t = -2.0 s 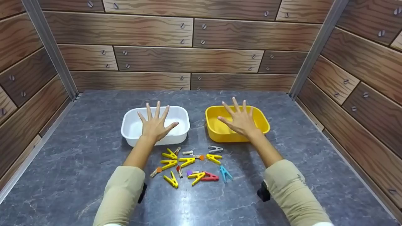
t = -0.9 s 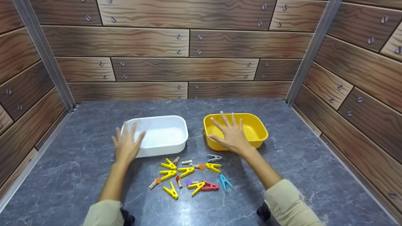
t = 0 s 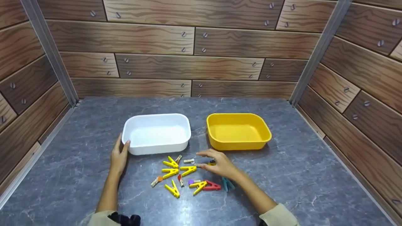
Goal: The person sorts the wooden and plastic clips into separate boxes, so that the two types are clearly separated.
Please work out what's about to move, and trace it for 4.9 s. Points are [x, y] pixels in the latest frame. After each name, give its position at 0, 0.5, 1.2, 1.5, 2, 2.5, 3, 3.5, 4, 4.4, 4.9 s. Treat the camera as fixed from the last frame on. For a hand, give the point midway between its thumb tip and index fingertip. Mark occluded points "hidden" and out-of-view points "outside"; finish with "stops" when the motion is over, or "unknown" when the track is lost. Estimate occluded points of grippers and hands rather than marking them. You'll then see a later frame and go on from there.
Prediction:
wooden clip with round orange decoration: [199, 165] [201, 166] [200, 165] [201, 165] [200, 161] [194, 150] [188, 136] [182, 128] [178, 132] [176, 135] [176, 135]
right hand: [205, 161] [204, 167] [206, 168] [206, 167] [207, 163] [201, 153] [195, 139] [190, 131] [187, 134] [184, 137] [184, 137]

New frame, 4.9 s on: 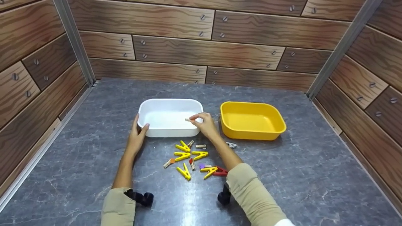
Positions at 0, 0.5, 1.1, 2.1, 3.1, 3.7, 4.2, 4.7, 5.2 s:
wooden clip with white decoration: [200, 146] [200, 146] [200, 146] [200, 146] [201, 146] [201, 146] [202, 144] [203, 138] [203, 130]
right hand: [197, 123] [198, 123] [199, 121] [209, 147] [209, 148] [208, 147] [209, 146] [212, 140] [211, 132]

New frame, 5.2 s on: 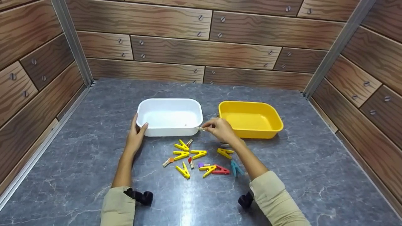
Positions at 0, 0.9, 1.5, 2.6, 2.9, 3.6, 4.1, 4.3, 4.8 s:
wooden clip with white decoration: [202, 129] [193, 114] [188, 118] [193, 123] stops
right hand: [209, 131] [201, 117] [197, 120] [198, 121] [200, 119] [198, 140] [198, 145] stops

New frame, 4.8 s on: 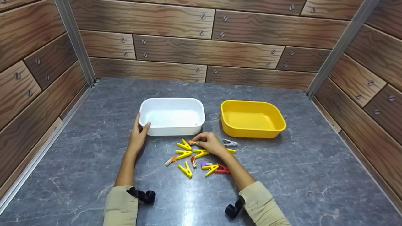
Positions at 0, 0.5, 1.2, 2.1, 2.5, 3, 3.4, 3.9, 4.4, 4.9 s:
wooden clip with orange decoration: [193, 143] [194, 142] [194, 132] [192, 115] [190, 117] [190, 117] [190, 118] [190, 118] [191, 122] [191, 122]
right hand: [201, 144] [201, 144] [201, 134] [199, 118] [197, 120] [197, 121] [197, 121] [197, 121] [198, 121] [203, 122]

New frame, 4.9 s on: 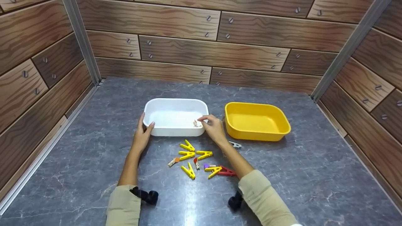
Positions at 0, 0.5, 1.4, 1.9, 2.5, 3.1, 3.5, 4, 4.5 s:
wooden clip with red decoration: [197, 164] [197, 164] [194, 165] [193, 164] [193, 157] [191, 145] [194, 135] [197, 119] [194, 117]

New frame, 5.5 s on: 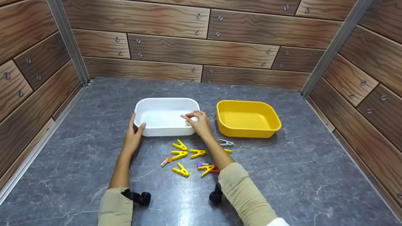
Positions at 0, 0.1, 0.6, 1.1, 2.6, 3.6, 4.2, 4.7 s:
right hand: [192, 120] [192, 120] [193, 121] [192, 122] [174, 162] [175, 160] [175, 159] [175, 156]

